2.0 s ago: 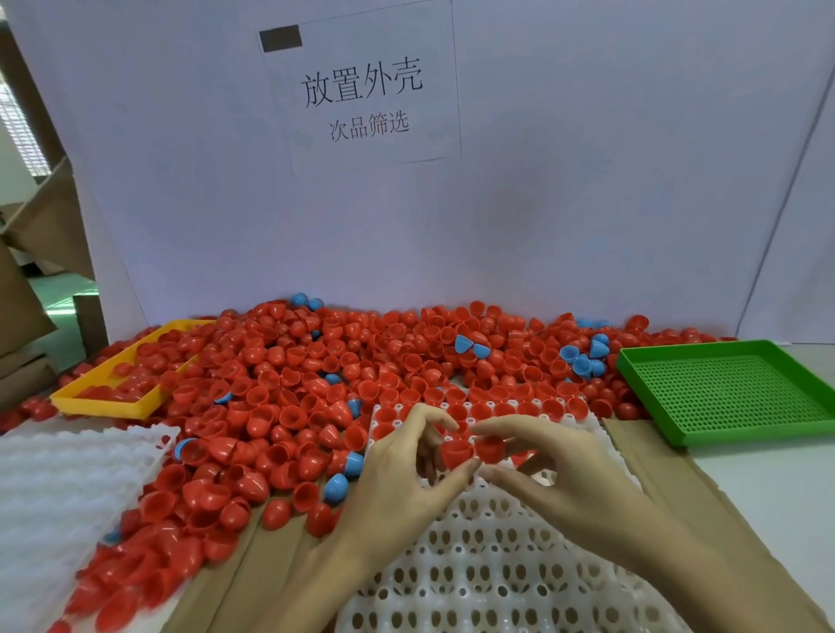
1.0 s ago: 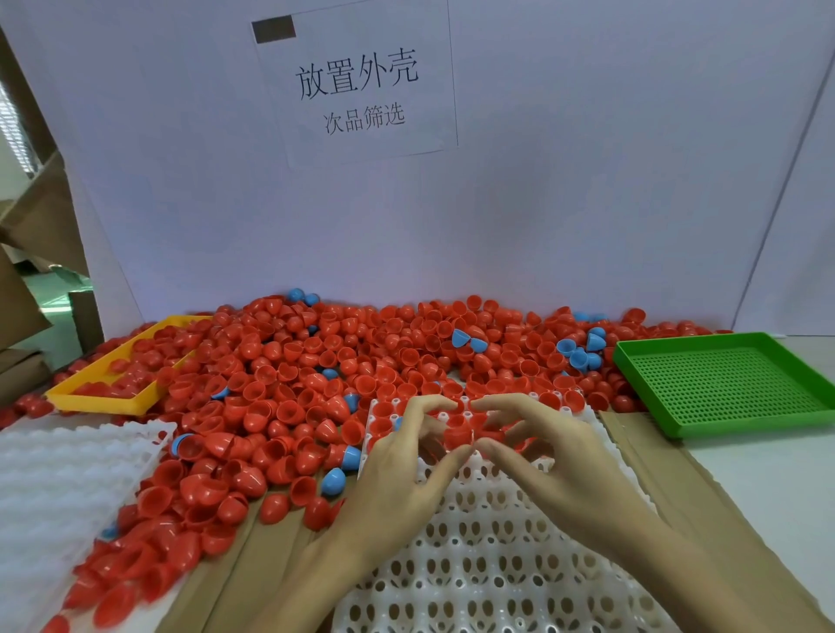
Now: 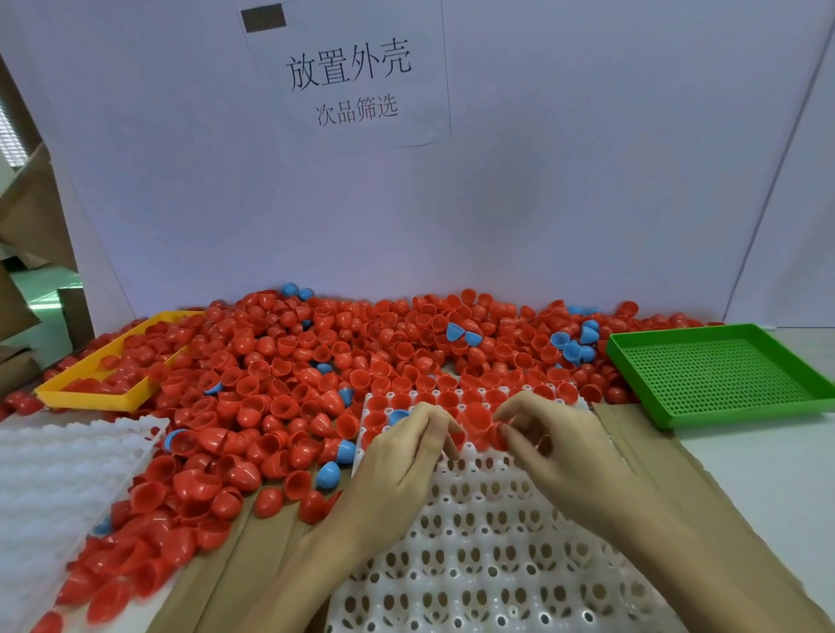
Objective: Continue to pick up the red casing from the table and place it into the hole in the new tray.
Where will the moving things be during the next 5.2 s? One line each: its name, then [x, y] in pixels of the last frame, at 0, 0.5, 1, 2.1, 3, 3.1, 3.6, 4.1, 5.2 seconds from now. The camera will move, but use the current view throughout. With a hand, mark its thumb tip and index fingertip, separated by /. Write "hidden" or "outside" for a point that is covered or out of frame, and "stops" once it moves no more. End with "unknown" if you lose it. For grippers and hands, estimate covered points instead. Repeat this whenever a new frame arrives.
red hinged casing: [483, 423] [563, 417] [560, 425] stops
blue hinged casing: [463, 335] [463, 335] [463, 335] [459, 329] [478, 430] [480, 436] [483, 432] [470, 433] [587, 418]
left hand: [438, 413]/[458, 442] [464, 440]/[467, 469] [468, 447]/[465, 475] [454, 347]/[450, 350] [477, 447]/[452, 440] [479, 450]/[461, 430] [474, 446]/[464, 409] [452, 423]/[477, 411] [468, 435]/[491, 449]
right hand: [503, 430]/[493, 430] [571, 412]/[565, 398] [571, 406]/[569, 402] [568, 411]/[560, 411] [505, 419]/[495, 398] [494, 431]/[483, 411] [487, 450]/[482, 420] [471, 452]/[466, 425] [567, 407]/[561, 399]

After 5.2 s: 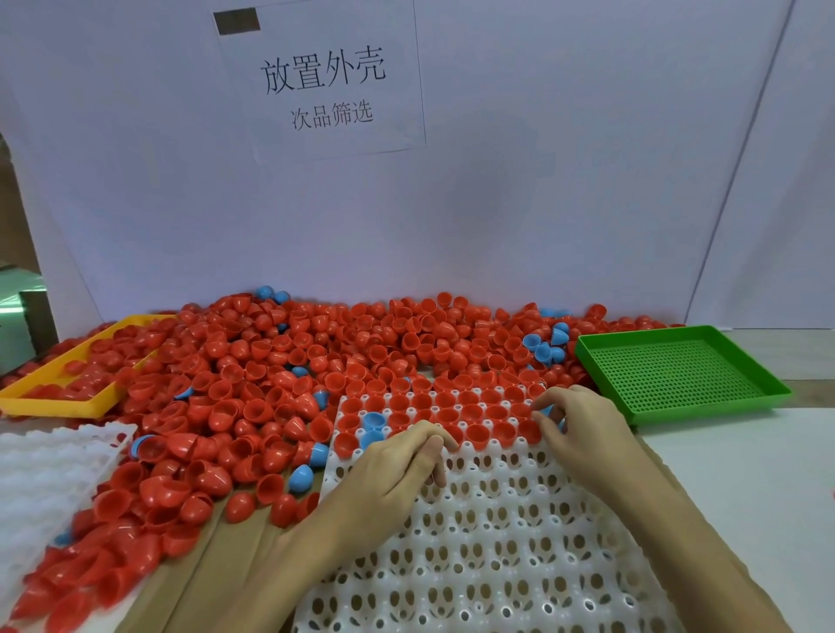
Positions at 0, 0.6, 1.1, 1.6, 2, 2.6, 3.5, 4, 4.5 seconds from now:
red hinged casing: hidden hidden hidden hidden [381, 418] [398, 430] [354, 444] [322, 472] [317, 478]
left hand: [437, 434]/[460, 448] [330, 375]/[342, 371] [313, 371]/[317, 363] [315, 374]/[309, 354] [399, 435]/[403, 397] [409, 442]/[403, 416] [357, 425]/[379, 417] [333, 447]/[353, 443] [342, 438]/[348, 437]
right hand: [536, 406]/[531, 399] [531, 409]/[527, 398] [525, 406]/[518, 401] [518, 411]/[512, 405] [458, 441]/[448, 383] [430, 449]/[426, 417] [438, 427]/[421, 428] [456, 425]/[439, 424] [457, 427]/[439, 425]

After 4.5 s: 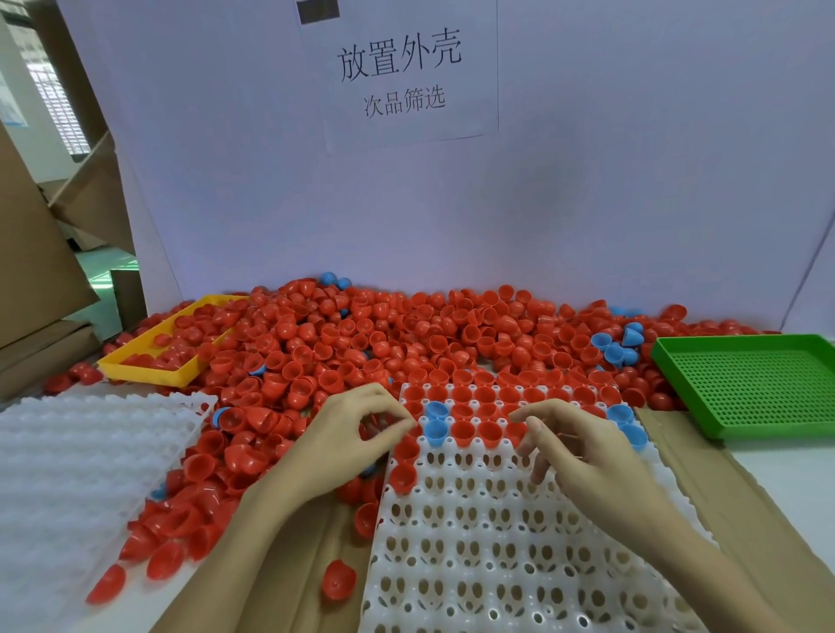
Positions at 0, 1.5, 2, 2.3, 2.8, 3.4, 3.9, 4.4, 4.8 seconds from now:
red hinged casing: hidden [407, 369] [498, 412] [488, 415] [498, 421] [479, 434] [491, 452] [501, 440] [489, 438]
left hand: [409, 425]/[415, 425] [390, 389]/[411, 380] [464, 432]/[487, 439] [444, 407]/[468, 414] [473, 437]/[487, 438] [496, 449]/[493, 412] [487, 469]/[499, 454] [419, 409]/[431, 398] [486, 452]/[484, 411]
right hand: [529, 424]/[510, 421] [524, 430]/[507, 423] [497, 440]/[492, 427] [498, 438]/[493, 427] [498, 435]/[488, 435] [474, 481]/[469, 434] [505, 456]/[484, 437] [507, 453]/[501, 421] [491, 460]/[498, 422]

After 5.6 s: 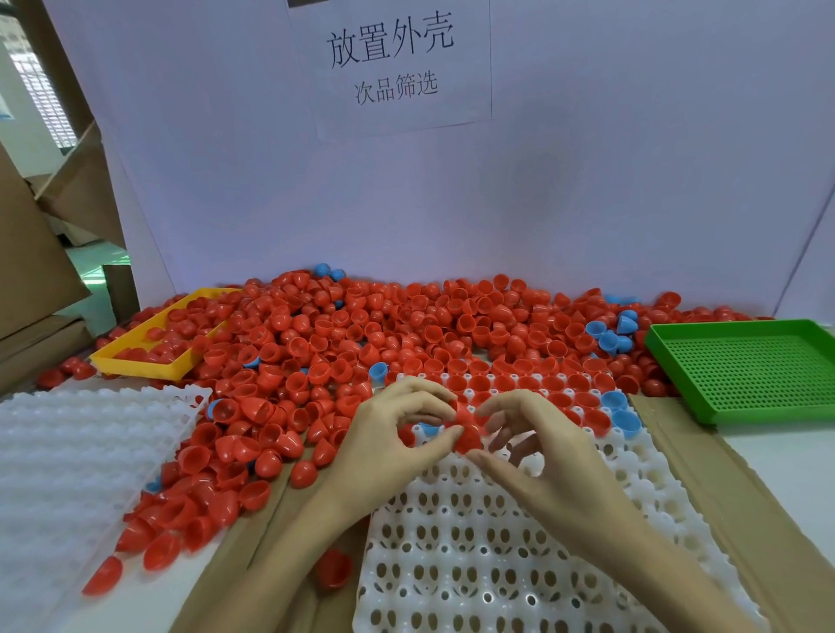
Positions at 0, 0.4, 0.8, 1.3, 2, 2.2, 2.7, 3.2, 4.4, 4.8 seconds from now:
red hinged casing: [466, 428] [432, 454] stops
red hinged casing: hidden hidden hidden hidden hidden hidden [425, 393] [428, 407] [466, 434] [474, 419]
left hand: [457, 428]/[457, 419] [435, 450]/[432, 447] [435, 445]/[430, 442] [321, 361]/[308, 349] [321, 372]/[306, 361] [322, 379]/[304, 364] [426, 395]/[442, 382] [429, 379]/[452, 410] [383, 369]/[407, 383] [449, 398]/[448, 374]
right hand: [471, 454]/[477, 418] [514, 418]/[506, 402] [515, 421]/[506, 406] [516, 421]/[506, 408] [515, 423]/[502, 414] [515, 423]/[501, 417] [485, 435]/[480, 392] [484, 437]/[481, 402] [472, 451]/[492, 405] [480, 443]/[498, 412]

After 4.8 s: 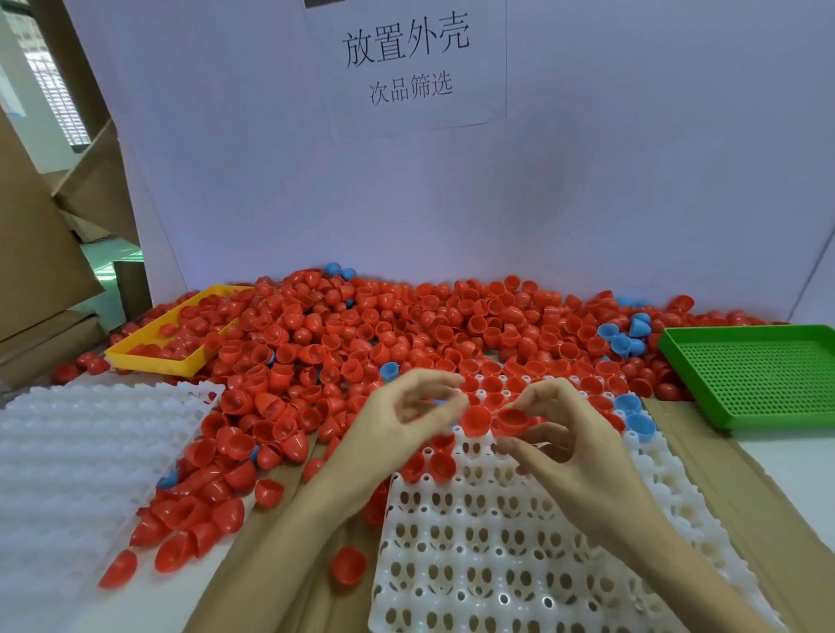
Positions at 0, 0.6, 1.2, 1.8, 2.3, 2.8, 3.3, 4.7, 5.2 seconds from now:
red hinged casing: [493, 420] [503, 417] [469, 438] [475, 456] stops
red hinged casing: hidden hidden hidden hidden hidden [414, 363] [493, 403] [489, 419] [491, 422]
left hand: [465, 399]/[463, 375] [479, 427]/[472, 410] [465, 438]/[473, 429] [479, 450]/[473, 445] [372, 385]/[364, 376] [420, 401]/[430, 378] [479, 433]/[490, 428] [457, 414]/[459, 387] [477, 422]/[470, 420]
right hand: [495, 444]/[514, 414] [497, 443]/[506, 417] [523, 425]/[512, 403] [529, 419]/[525, 387] [528, 421]/[522, 391] [526, 421]/[516, 398] [500, 439]/[499, 393] [498, 448]/[494, 415] [497, 442]/[489, 413]

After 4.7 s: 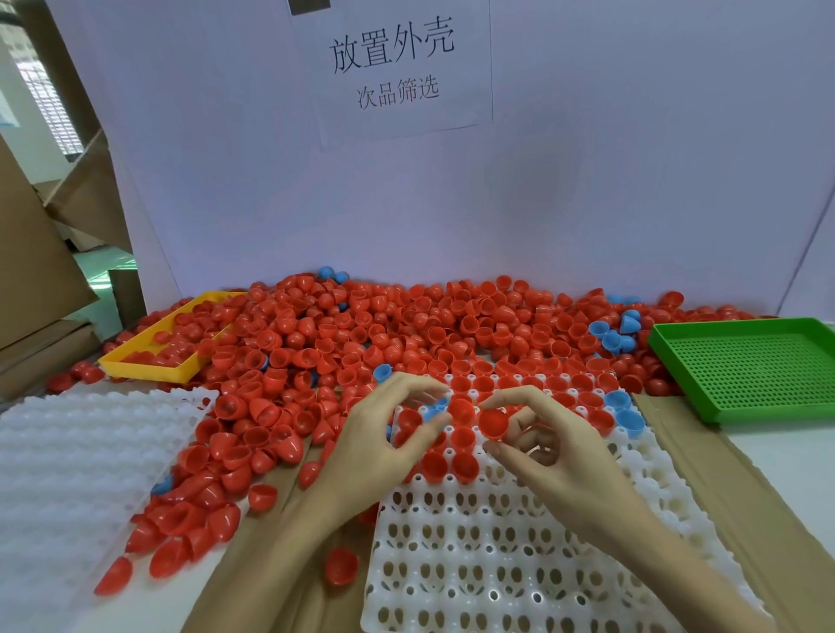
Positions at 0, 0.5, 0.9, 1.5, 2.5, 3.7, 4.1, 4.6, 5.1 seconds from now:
red hinged casing: [478, 418] [479, 420] [488, 433] [494, 456] stops
red hinged casing: hidden hidden hidden hidden hidden [505, 408] [502, 412] [467, 397] [515, 414]
left hand: [447, 413]/[448, 387] [466, 421]/[460, 419] [494, 459]/[484, 453] [502, 463]/[496, 449] [449, 341]/[435, 325] [506, 423]/[492, 420] [495, 429]/[489, 399] [469, 397]/[469, 343] [486, 412]/[488, 368]
right hand: [487, 446]/[482, 413] [486, 440]/[478, 411] [508, 430]/[498, 411] [517, 424]/[498, 419] [568, 416]/[531, 415] [506, 422]/[502, 386] [506, 434]/[497, 403] [514, 415]/[495, 392] [515, 409]/[524, 428]

